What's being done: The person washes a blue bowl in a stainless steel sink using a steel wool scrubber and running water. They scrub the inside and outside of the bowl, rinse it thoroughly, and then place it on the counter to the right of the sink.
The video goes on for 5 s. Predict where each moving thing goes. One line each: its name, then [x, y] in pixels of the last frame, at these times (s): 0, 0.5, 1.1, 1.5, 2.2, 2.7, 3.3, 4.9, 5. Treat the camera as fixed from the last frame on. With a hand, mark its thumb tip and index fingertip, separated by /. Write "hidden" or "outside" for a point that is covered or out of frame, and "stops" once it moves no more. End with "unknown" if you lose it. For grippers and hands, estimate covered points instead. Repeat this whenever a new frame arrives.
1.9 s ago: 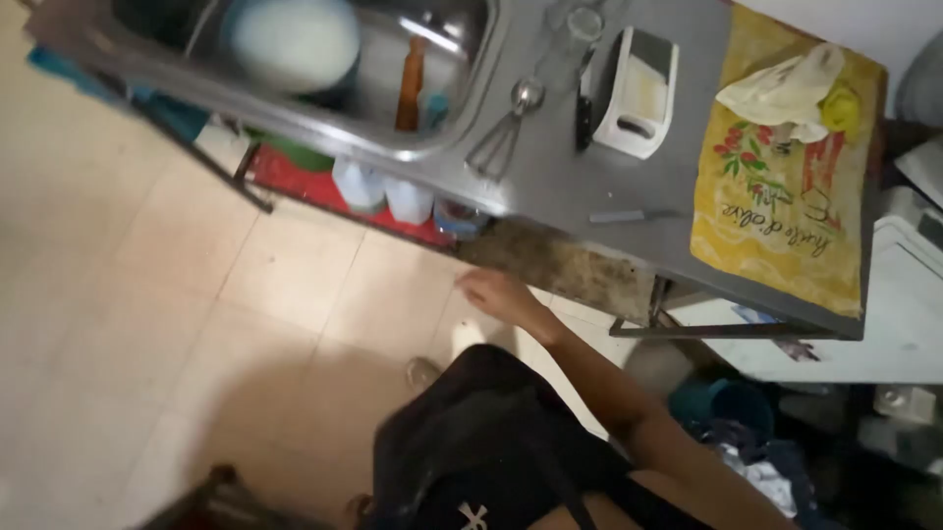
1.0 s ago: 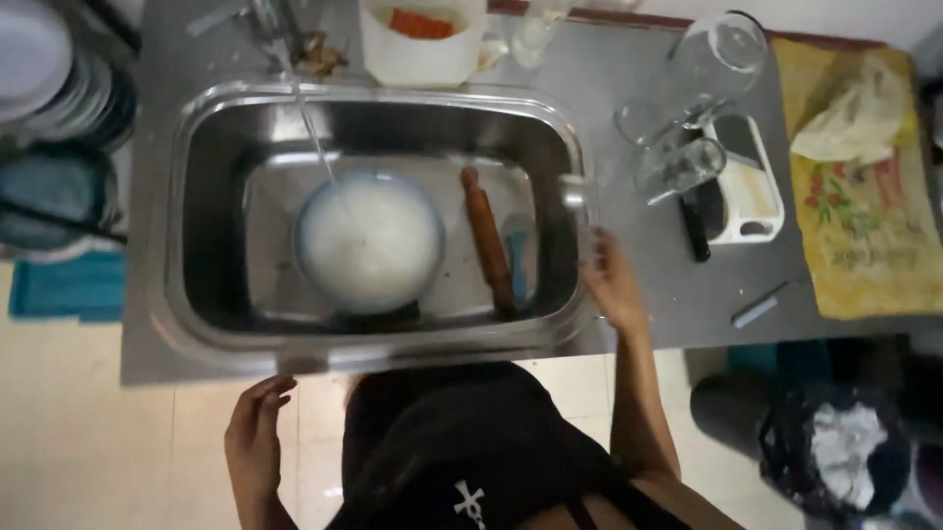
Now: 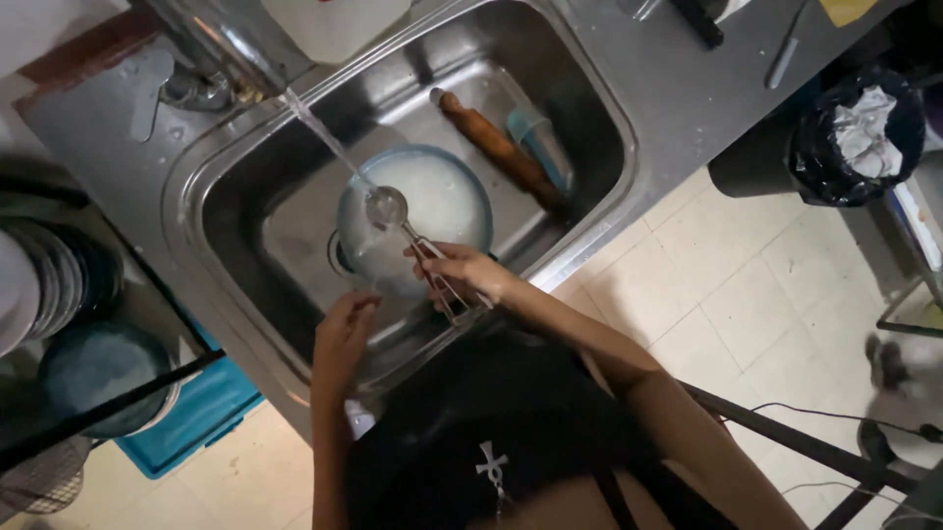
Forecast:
blue bowl: [415, 218] [415, 218] [415, 218] [415, 218] [428, 227] [462, 192] [469, 188] [471, 203] [471, 203]
metal ice cream scoop: [423, 250] [538, 200] [671, 81] [680, 88] stops
yellow and green sponge: [473, 274] [473, 274] [473, 274] hidden hidden hidden hidden [438, 300] [439, 301]
left hand: [373, 304]/[378, 297] [363, 243]/[376, 243] [337, 205]/[377, 194] [347, 286]/[329, 281] [415, 291]/[412, 295] [487, 279]/[467, 254] [404, 244]/[405, 256] [409, 258]/[402, 254] [411, 258]/[404, 253]
right hand: [421, 265]/[411, 258] [542, 223]/[533, 212] [659, 118]/[682, 79] [483, 205]/[483, 199] [499, 197]/[504, 185] [516, 179]/[519, 138] [528, 188]/[540, 174] [420, 278]/[430, 282] [423, 286]/[432, 289]

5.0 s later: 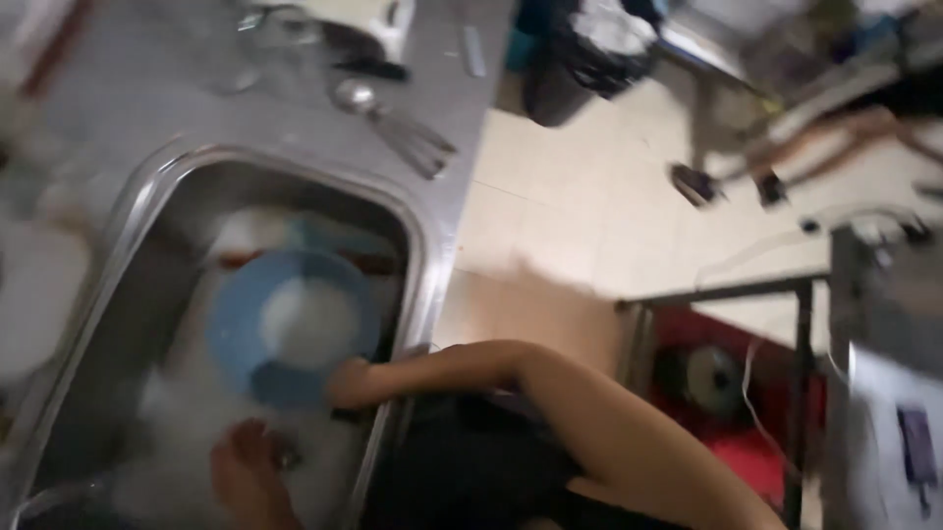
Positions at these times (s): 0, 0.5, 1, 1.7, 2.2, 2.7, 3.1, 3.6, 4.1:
blue bowl: [292, 327] [253, 376] [269, 379] [257, 378] [262, 353] [290, 344] [244, 383] [219, 375] [230, 383]
yellow and green sponge: [349, 411] [359, 396] [368, 381] [277, 338] [269, 383] [340, 275] [358, 246] stops
left hand: [254, 430]/[254, 423] [241, 443]/[184, 468] [283, 459]/[262, 450] [220, 439]/[214, 456] [244, 410]/[239, 414] [268, 406]/[268, 403] [201, 479]/[143, 450] [181, 507]/[100, 479] [181, 514]/[109, 486]
right hand: [331, 405]/[342, 400] [352, 383]/[357, 377] [379, 378]/[384, 346] [298, 346]/[280, 324] [270, 407]/[258, 384] [275, 286]/[260, 276] [259, 324]/[228, 317] [288, 302]/[281, 300] [301, 311]/[288, 299]

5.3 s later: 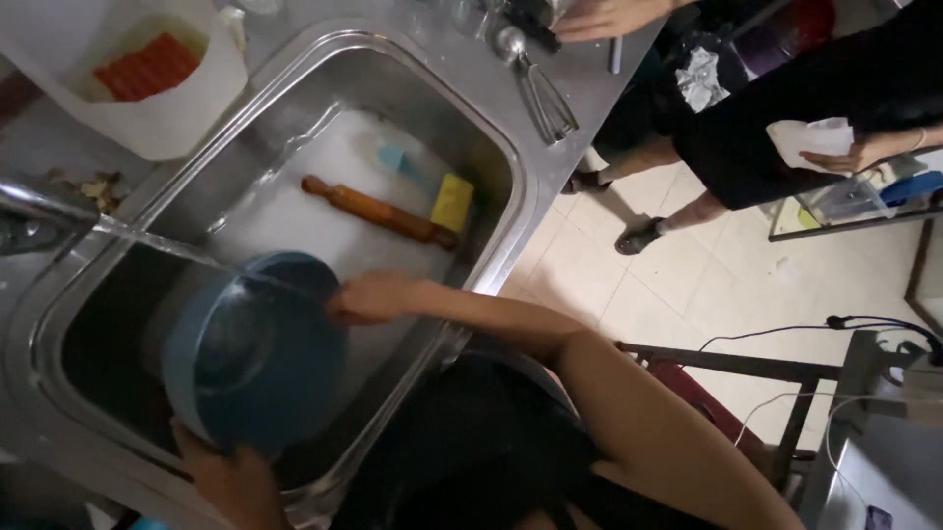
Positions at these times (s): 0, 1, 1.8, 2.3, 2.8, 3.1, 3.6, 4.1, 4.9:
blue bowl: [253, 350] [243, 358] [266, 316] [318, 301] [333, 293] [344, 292] [336, 287] [341, 281] [357, 284]
steel wool scrubber: hidden hidden [393, 320] [335, 286] [325, 291] [345, 327] [381, 279] [333, 256] [385, 271]
left hand: [235, 439]/[172, 420] [236, 447]/[169, 426] [255, 381]/[251, 375] [291, 361]/[236, 362] [269, 331]/[248, 314] [271, 321]/[258, 306] [268, 318]/[248, 297] [273, 313]/[255, 287] [287, 312]/[268, 281]
right hand: [332, 319]/[338, 317] [356, 346]/[356, 338] [407, 338]/[409, 321] [334, 289]/[332, 273] [336, 306]/[308, 288] [342, 332]/[330, 323] [374, 284]/[377, 280] [317, 268]/[318, 267] [354, 274]/[356, 261]

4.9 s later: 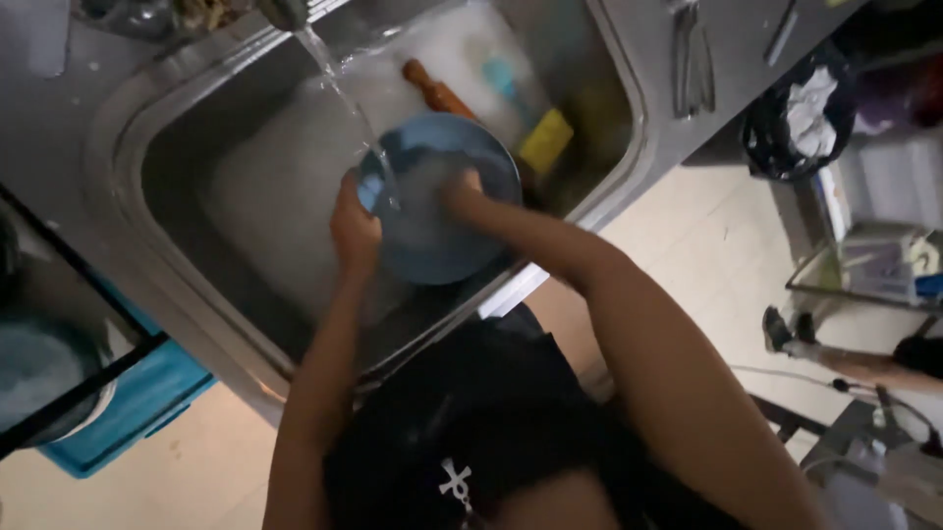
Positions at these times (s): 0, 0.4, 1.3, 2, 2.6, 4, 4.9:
blue bowl: [439, 199] [437, 190] [434, 190] [437, 188] [435, 185] [428, 175] [423, 167]
steel wool scrubber: [449, 191] [399, 178] [453, 163] [423, 156] [407, 151] [385, 197] [391, 137]
left hand: [361, 204]/[351, 164] [361, 195]/[348, 165] [361, 198]/[344, 164] [366, 197]/[349, 161] [359, 189]/[350, 155] [351, 179]/[336, 140] [354, 185]/[332, 141]
right hand: [418, 184]/[423, 171] [390, 188]/[389, 170] [443, 171]/[446, 167] [415, 167]/[422, 157] [398, 170]/[403, 164] [385, 201]/[391, 192] [386, 159]/[384, 146]

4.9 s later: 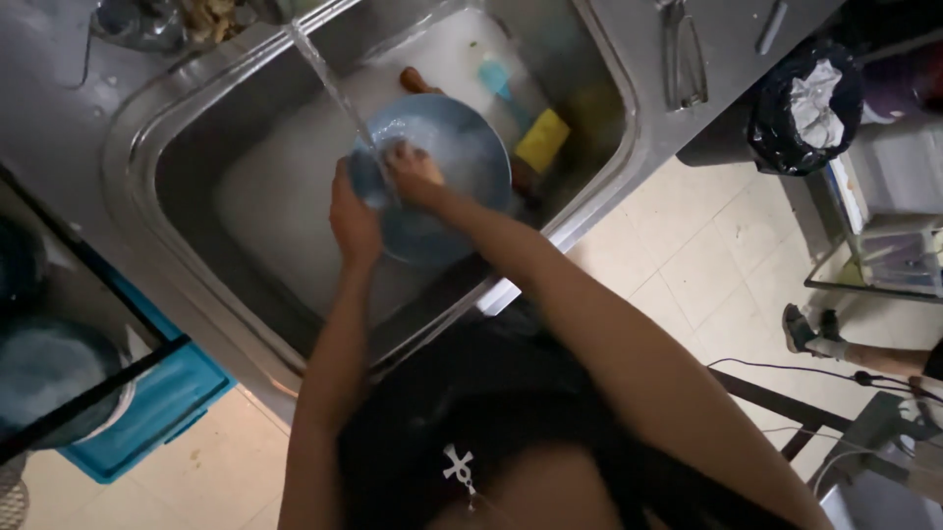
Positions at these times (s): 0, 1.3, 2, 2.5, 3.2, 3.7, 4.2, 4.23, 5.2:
blue bowl: [429, 180] [431, 194] [437, 201] [440, 202] [443, 202] [448, 202] [448, 206] [448, 204] [436, 180]
steel wool scrubber: [398, 155] [436, 220] [411, 179] [399, 215] [407, 223] [448, 211] [387, 173] [403, 158] [512, 124]
left hand: [363, 200]/[341, 158] [357, 208]/[345, 155] [364, 215]/[351, 161] [365, 215]/[360, 162] [377, 206]/[359, 173] [373, 214]/[363, 175] [362, 196]/[348, 181] [362, 194]/[348, 180] [380, 207]/[365, 186]
right hand: [394, 176]/[392, 164] [440, 237]/[432, 229] [416, 194]/[400, 189] [401, 224]/[402, 223] [403, 228]/[405, 226] [440, 214]/[446, 212] [393, 154]/[399, 141] [404, 140]/[412, 131] [504, 150]/[514, 113]

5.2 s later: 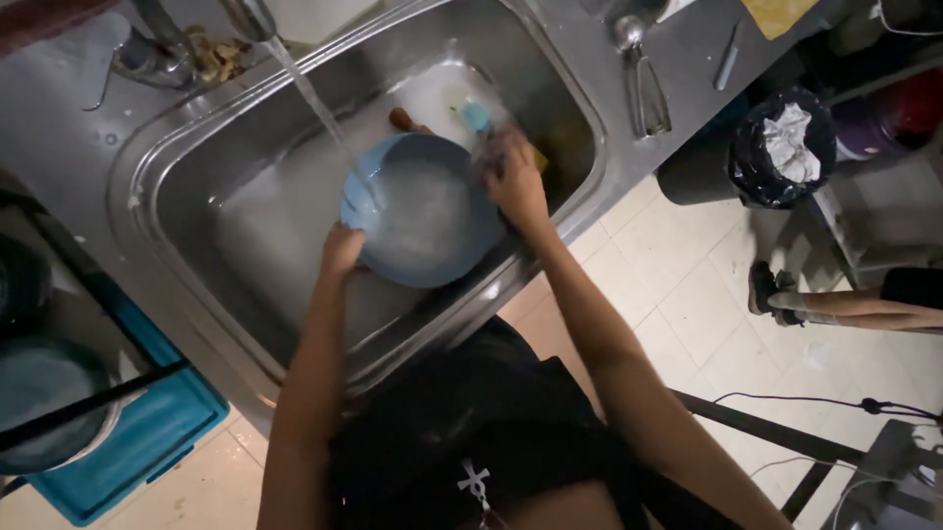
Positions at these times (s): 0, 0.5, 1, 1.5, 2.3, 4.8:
blue bowl: [421, 209] [408, 197] [387, 180] [410, 186] [377, 198] [390, 227]
steel wool scrubber: [491, 156] [439, 102] stops
left hand: [368, 233]/[355, 216] [374, 272]/[364, 244] [359, 223]/[337, 215] [360, 193]/[349, 190] [351, 234]/[336, 215] unknown
right hand: [484, 179]/[492, 146] [481, 188]/[470, 150] [465, 202]/[447, 188] [499, 190]/[500, 139] [443, 217]/[460, 197] [511, 360]/[521, 354]

